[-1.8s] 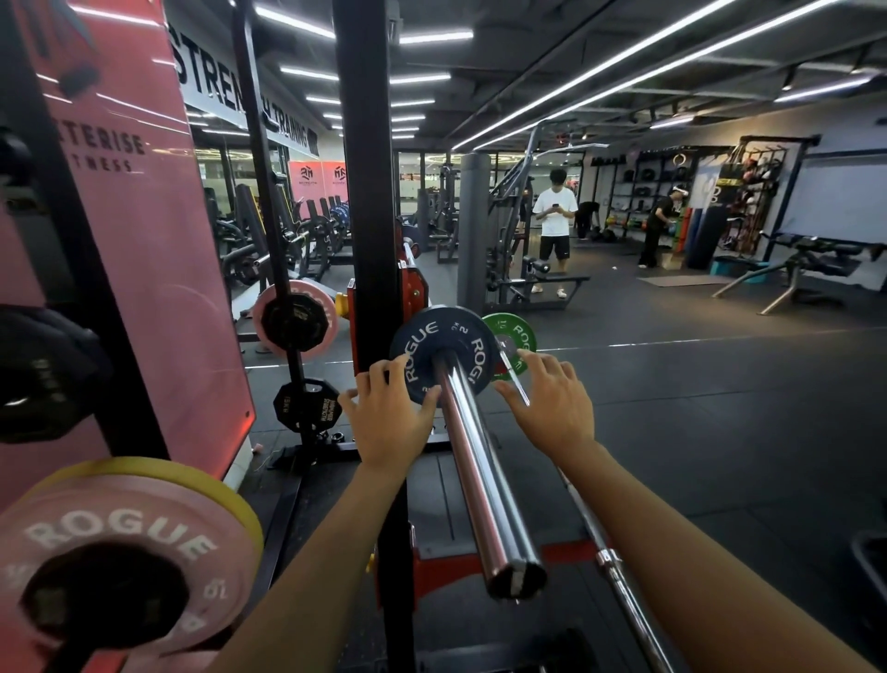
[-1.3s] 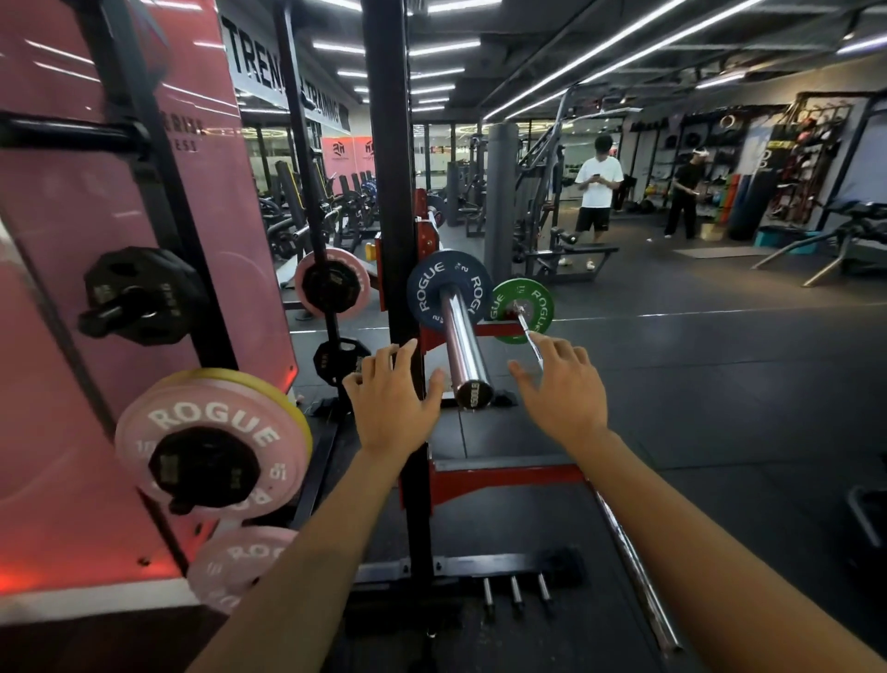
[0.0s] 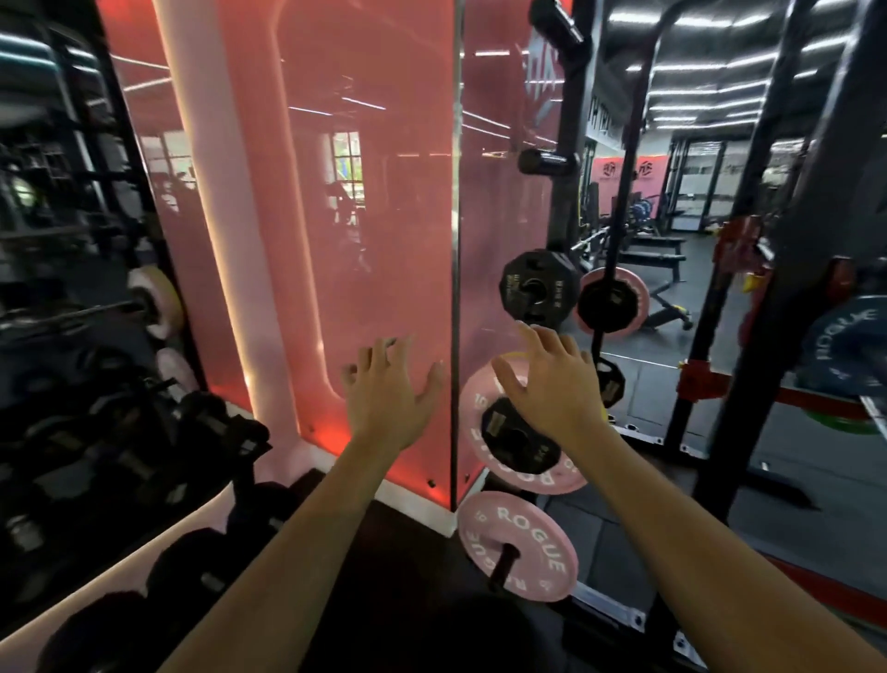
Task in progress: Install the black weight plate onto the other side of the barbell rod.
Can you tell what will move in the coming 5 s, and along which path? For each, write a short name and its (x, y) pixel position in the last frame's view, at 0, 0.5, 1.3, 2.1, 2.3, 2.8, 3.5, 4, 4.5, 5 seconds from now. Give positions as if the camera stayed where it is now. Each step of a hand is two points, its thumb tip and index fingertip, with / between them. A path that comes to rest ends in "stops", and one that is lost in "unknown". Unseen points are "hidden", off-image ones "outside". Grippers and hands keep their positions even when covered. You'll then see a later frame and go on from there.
black 2.5 kg weight plate: (536, 290) (536, 290) (536, 290) (542, 288) (540, 291) (539, 291) (542, 294) (534, 304) (521, 327) (611, 413)
left hand: (434, 362)/(409, 337) (453, 337)/(435, 322) (509, 268)/(502, 258) (528, 262)/(520, 258) (518, 267)/(510, 261) (508, 278)/(509, 265) (510, 276)/(508, 267) (498, 291)/(496, 282) (486, 308)/(486, 293) (567, 377)/(570, 351)
right hand: (499, 363)/(523, 328) (502, 329)/(523, 305) (548, 285)/(569, 272) (559, 281)/(582, 266) (555, 285)/(575, 268) (552, 286)/(569, 262) (563, 289)/(573, 271) (554, 288)/(565, 274) (547, 321)/(558, 308) (649, 419)/(674, 401)

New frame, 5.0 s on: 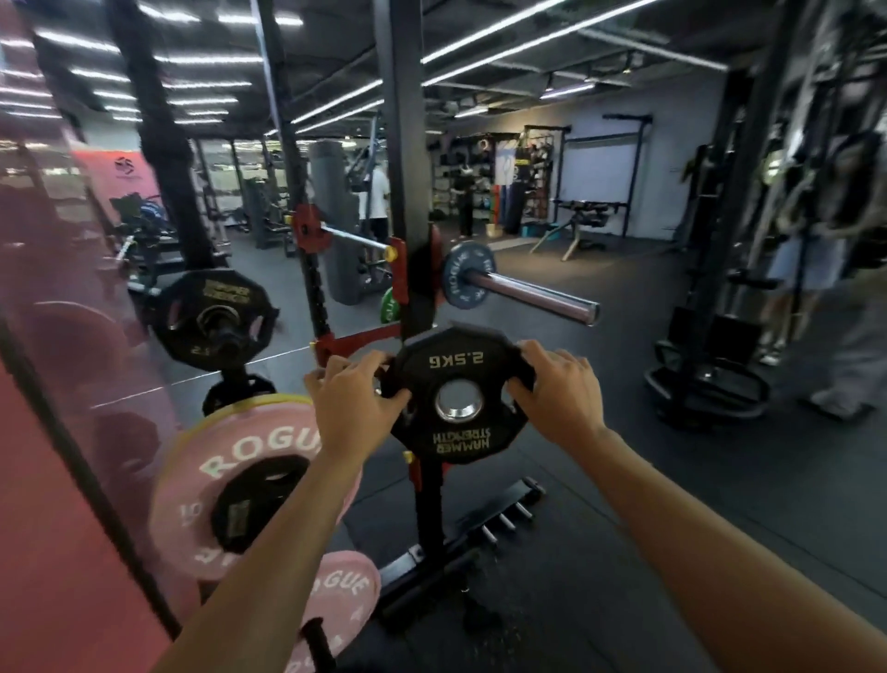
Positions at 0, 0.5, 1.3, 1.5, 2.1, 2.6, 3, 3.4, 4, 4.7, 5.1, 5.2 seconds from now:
black 2.5 kg weight plate: (457, 398) (586, 371) (589, 322) (586, 322) (579, 317) (572, 318) (548, 308) (505, 295) (468, 283) (461, 283) stops
left hand: (406, 393)/(392, 365) (545, 350)/(535, 328) (566, 306)/(556, 290) (572, 311)/(561, 294) (590, 306)/(559, 292) (589, 304)/(555, 290) (564, 293)/(531, 285) (515, 281)/(481, 278) (473, 267)/(439, 263) (534, 278)/(496, 283) (588, 299)/(547, 297) (595, 303)/(556, 298)
right hand: (515, 380)/(519, 355) (642, 357)/(651, 336) (629, 307)/(630, 287) (623, 303)/(621, 284) (614, 297)/(610, 272) (609, 297)/(606, 270) (581, 293)/(580, 271) (534, 277)/(535, 261) (490, 265)/(497, 248) (545, 273)/(544, 258) (604, 281)/(595, 265) (614, 281)/(604, 263)

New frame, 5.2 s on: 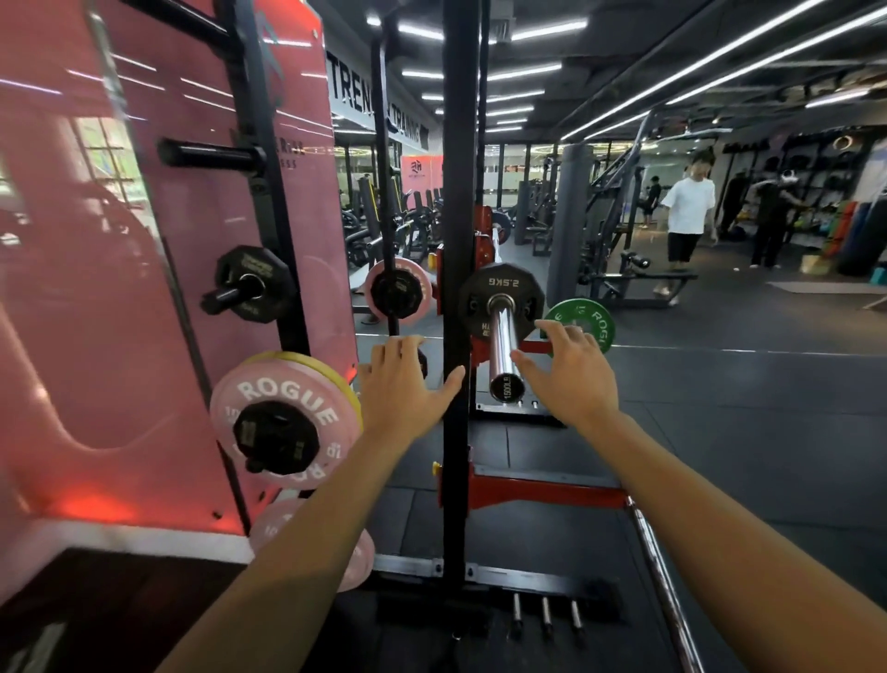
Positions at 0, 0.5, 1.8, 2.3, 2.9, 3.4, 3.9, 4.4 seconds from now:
black 2.5 kg weight plate: (254, 284) (254, 284) (254, 284) (254, 284) (259, 285) (258, 289) (221, 304) (183, 352)
left hand: (458, 368)/(420, 344) (152, 429)/(96, 392) (82, 345)/(53, 329) (172, 300)/(162, 291) (229, 272)/(227, 256) (228, 275)/(227, 271) (190, 294)/(187, 295) (141, 341)/(149, 333)
right hand: (516, 350)/(541, 322) (219, 405)/(262, 350) (146, 328)/(174, 300) (236, 297)/(261, 279) (281, 291)/(297, 269) (280, 288)/(288, 280) (244, 299)/(251, 286) (214, 347)/(223, 320)

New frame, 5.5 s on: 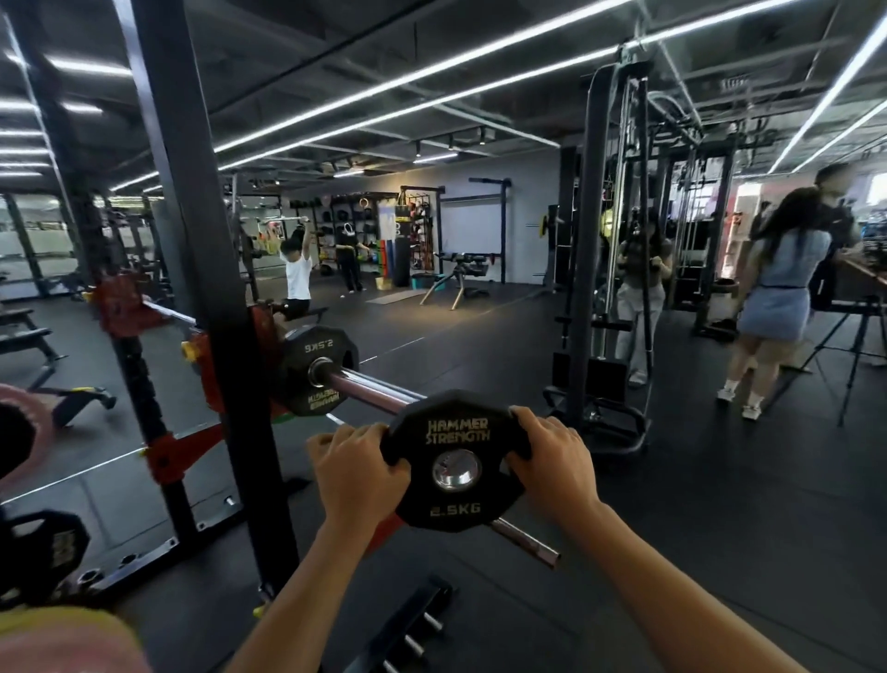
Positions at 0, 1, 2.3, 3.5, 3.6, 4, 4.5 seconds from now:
black 2.5 kg weight plate: (456, 466) (455, 427) (439, 413) (329, 370) (328, 369) (330, 369) (339, 369)
left hand: (399, 466)/(391, 455) (418, 430)/(405, 417) (432, 401)/(383, 399) (317, 363)/(277, 363) (316, 363)/(278, 363) (315, 362)/(282, 358) (354, 370)/(322, 368)
right hand: (508, 449)/(508, 412) (484, 400)/(476, 374) (458, 387)/(454, 361) (345, 352)/(351, 334) (344, 353)/(350, 333) (345, 352)/(350, 333) (390, 357)/(391, 340)

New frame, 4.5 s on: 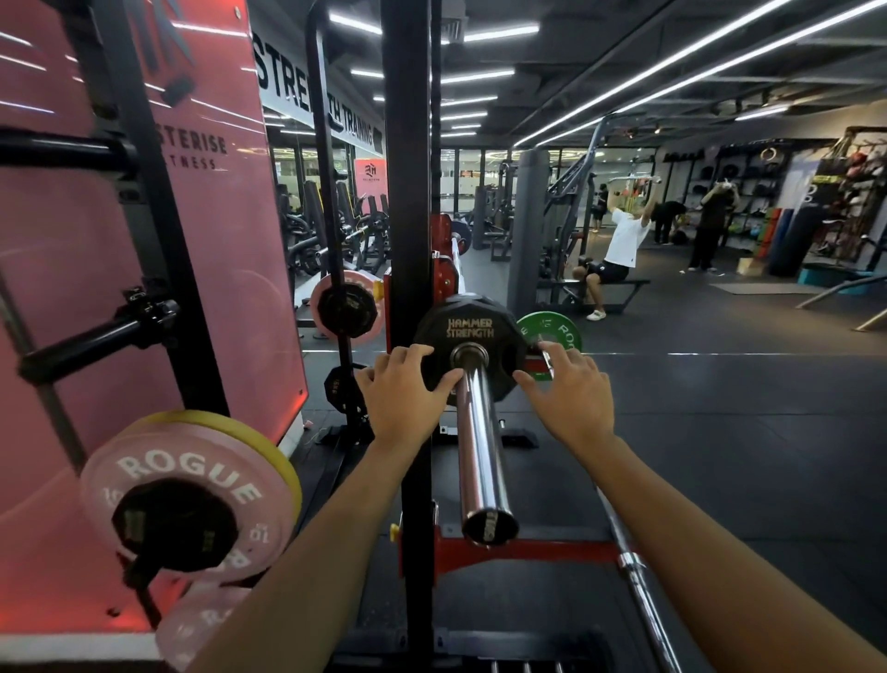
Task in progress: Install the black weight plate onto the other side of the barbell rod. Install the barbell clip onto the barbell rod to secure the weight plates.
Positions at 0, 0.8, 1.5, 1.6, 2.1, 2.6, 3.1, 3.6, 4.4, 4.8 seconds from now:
black barbell clip: (146, 319) (146, 319) (146, 319) (146, 319) (146, 319) (146, 319) (145, 324) (139, 325) (3, 406) outside
left hand: (456, 367)/(427, 350) (227, 537)/(193, 489) unknown
right hand: (521, 370)/(543, 347) (300, 526)/(351, 454) outside outside outside (97, 365)/(123, 334) (150, 347)/(168, 306) (120, 333)/(161, 307) (15, 440)/(31, 370) outside

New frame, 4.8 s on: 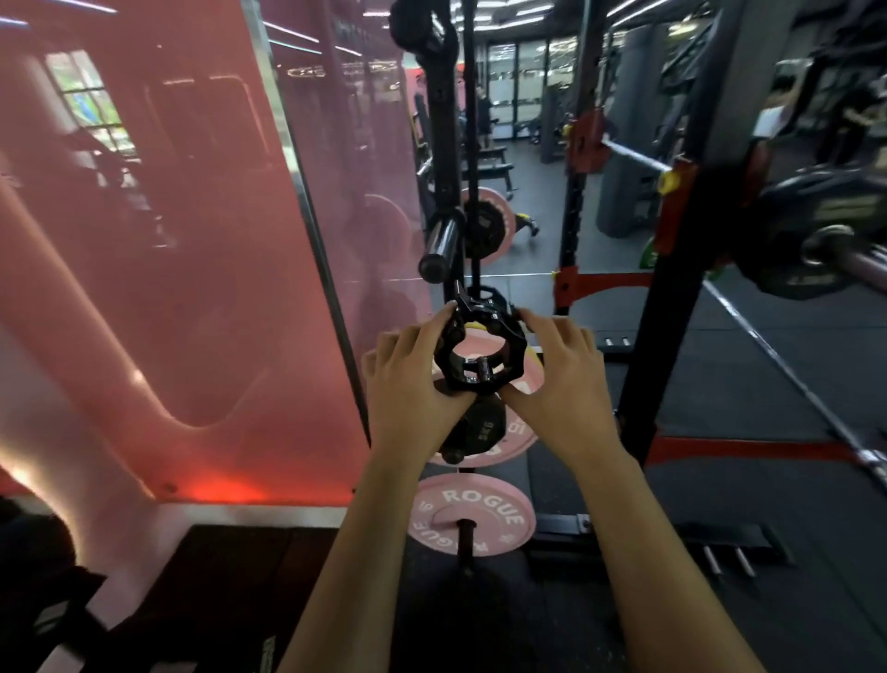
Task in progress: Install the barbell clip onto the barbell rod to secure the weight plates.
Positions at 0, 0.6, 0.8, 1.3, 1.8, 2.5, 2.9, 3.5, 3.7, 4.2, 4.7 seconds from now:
black barbell clip: (480, 350) (785, 492) outside outside outside outside outside outside outside (872, 254) (847, 251)
left hand: (475, 377)/(449, 308) (763, 542)/(728, 411) outside outside outside outside outside outside outside (878, 273)/(833, 242) (849, 261)/(810, 238)
right hand: (500, 382)/(517, 308) (799, 554)/outside outside outside outside outside outside outside outside (880, 288)/outside (849, 272)/(873, 229)

